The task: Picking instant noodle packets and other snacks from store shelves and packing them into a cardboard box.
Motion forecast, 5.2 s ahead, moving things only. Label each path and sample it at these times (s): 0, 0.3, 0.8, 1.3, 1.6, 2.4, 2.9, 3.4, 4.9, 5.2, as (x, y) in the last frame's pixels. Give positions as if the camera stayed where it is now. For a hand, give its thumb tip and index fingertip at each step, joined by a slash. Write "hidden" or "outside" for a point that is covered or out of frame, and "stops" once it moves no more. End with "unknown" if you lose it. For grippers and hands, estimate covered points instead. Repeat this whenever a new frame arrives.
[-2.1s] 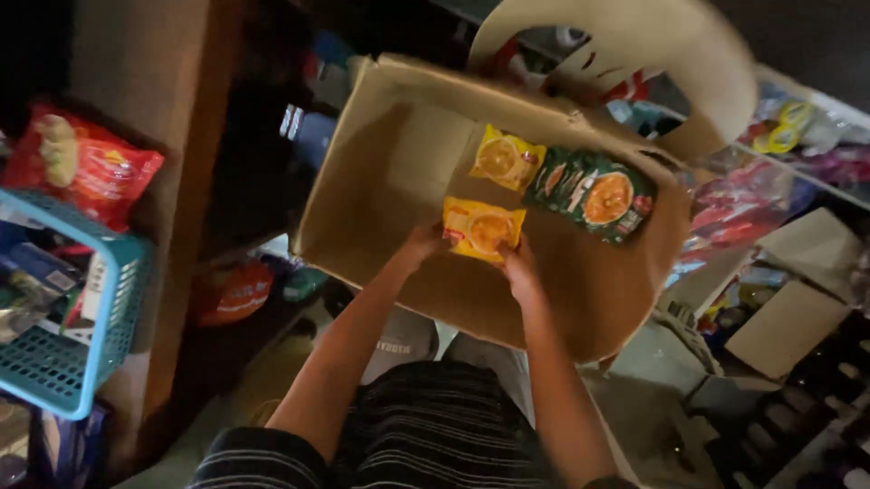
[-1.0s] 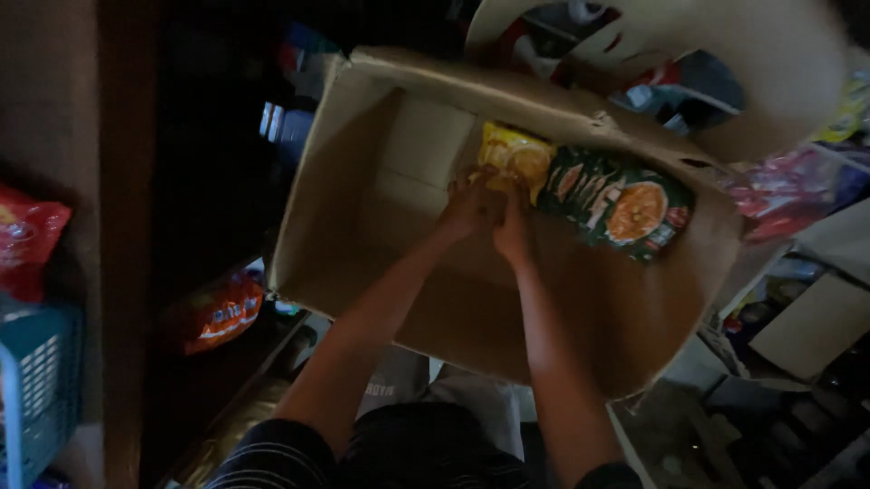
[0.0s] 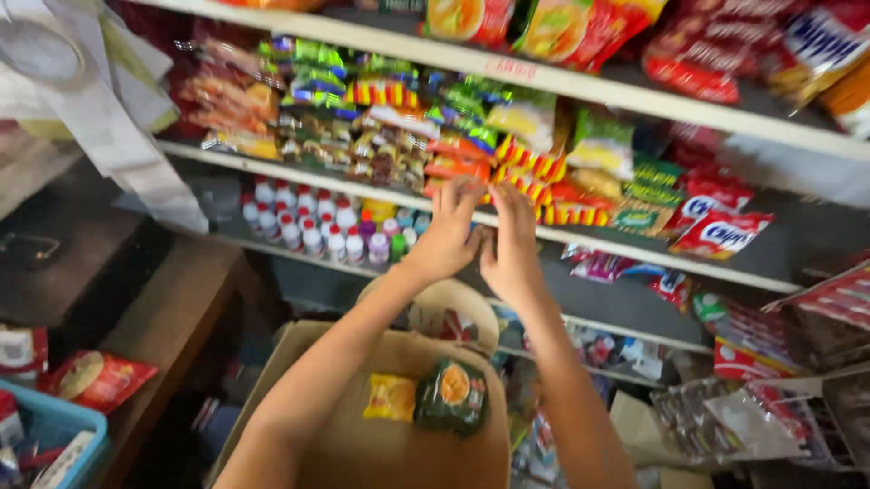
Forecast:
yellow noodle packet: hidden outside outside outside outside (475, 188) (404, 331) (390, 385) (403, 351) (369, 378)
left hand: (479, 234)/(484, 185) (530, 102)/(547, 42) outside outside outside (418, 203)/(410, 202) (372, 330)/(372, 307) (374, 391)/(374, 383) (395, 391)/(392, 363) (398, 365)/(403, 334)
right hand: (492, 232)/(493, 185) (564, 121)/(568, 58) (558, 77)/(565, 23) (550, 84)/(555, 34) (549, 89)/(548, 42) (512, 216)/(512, 192) (443, 351)/(424, 339) (411, 394)/(411, 377) (395, 388)/(397, 360) (406, 366)/(402, 335)

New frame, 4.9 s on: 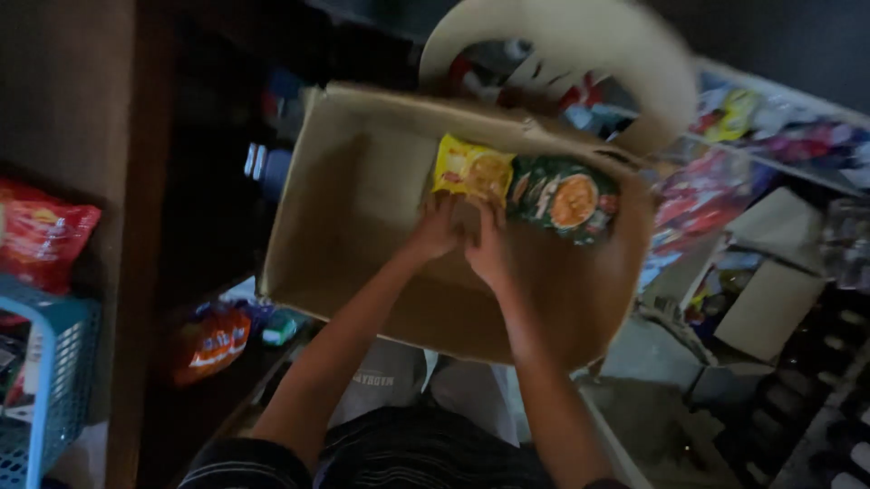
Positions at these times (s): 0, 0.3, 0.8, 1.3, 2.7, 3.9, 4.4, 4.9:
yellow noodle packet: (473, 170) (425, 199) stops
red and green noodle packet: hidden hidden hidden hidden hidden (488, 183) (495, 159) (439, 165)
left hand: (463, 228)/(461, 191) (486, 218)/(500, 172) unknown
right hand: (468, 232)/(474, 196) (503, 229)/(508, 184) unknown

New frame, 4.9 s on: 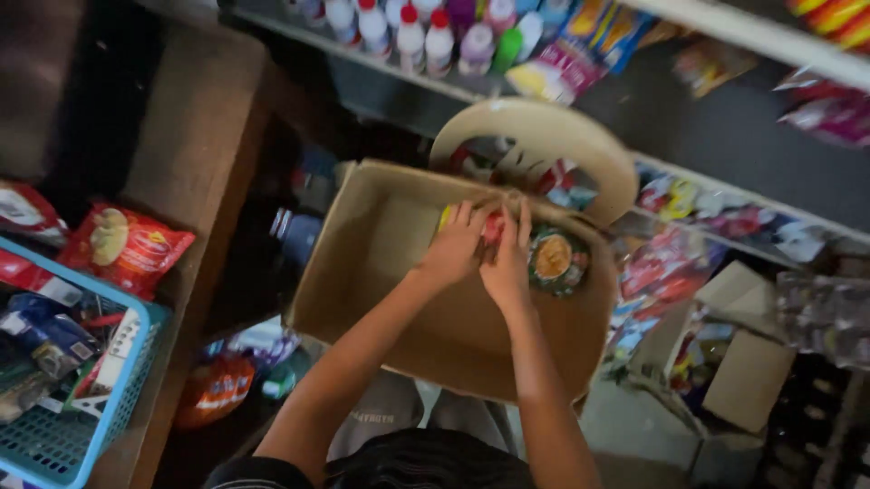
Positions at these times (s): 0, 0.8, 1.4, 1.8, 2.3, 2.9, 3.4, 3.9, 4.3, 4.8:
red and green noodle packet: outside outside outside outside hidden (472, 212) (454, 245) (494, 195) stops

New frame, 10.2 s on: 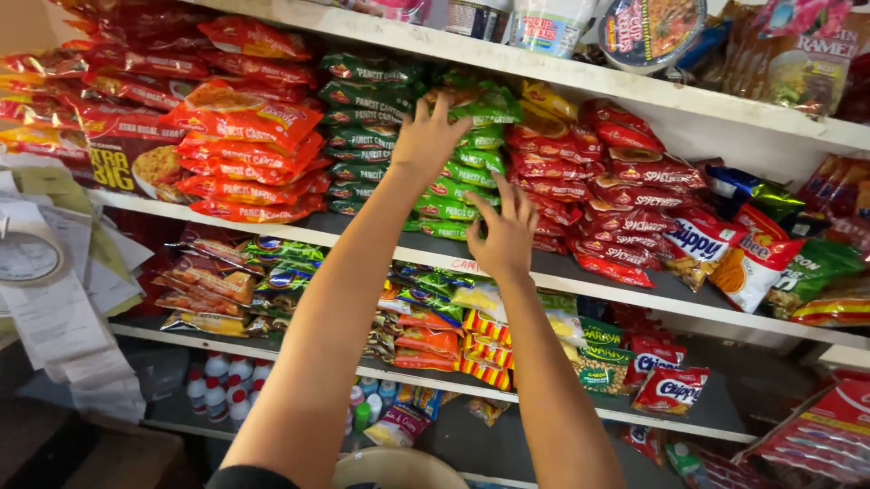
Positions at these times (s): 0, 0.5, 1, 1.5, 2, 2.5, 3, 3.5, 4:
light green pancit canton packet: (478, 103) (477, 98) (473, 101) (471, 115) (467, 169) (420, 187) (391, 185) (408, 183) (421, 206)
light green pancit canton packet: (483, 137) (483, 137) (483, 137) (483, 137) (457, 219) (414, 235) (389, 229) (408, 222) (411, 166)
light green pancit canton packet: hidden hidden hidden hidden (463, 236) (421, 243) (396, 237) hidden hidden
left hand: (446, 137)/(464, 118) (442, 144)/(455, 127) (443, 152)/(450, 138) (433, 170)/(439, 156) (419, 216)/(424, 207) (395, 229)/(397, 195) (360, 221)/(393, 182) (386, 213)/(395, 175) (391, 247)/(402, 215)
right hand: (476, 224)/(468, 194) (476, 224)/(468, 194) (481, 219)/(483, 194) (470, 215)/(538, 175) (480, 218)/(523, 182) (445, 202)/(472, 186) (415, 199)/(449, 175) (402, 233)/(444, 195) (478, 226)/(475, 236)

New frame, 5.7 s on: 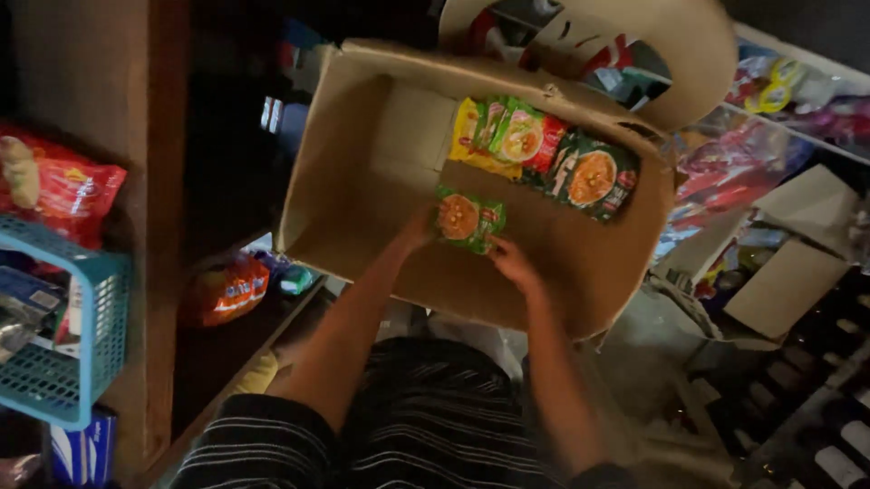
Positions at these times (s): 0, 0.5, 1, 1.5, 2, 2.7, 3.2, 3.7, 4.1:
light green pancit canton packet: (470, 220) (425, 168) (383, 301) stops
left hand: (452, 221)/(453, 194) (444, 190)/(447, 160) (453, 179)/(462, 152) (470, 205)/(480, 180) (541, 167)/(558, 127) unknown
right hand: (486, 250)/(483, 234) (478, 228)/(473, 211) (487, 189)/(483, 176) (478, 194)/(473, 173) (557, 156)/(554, 128) unknown

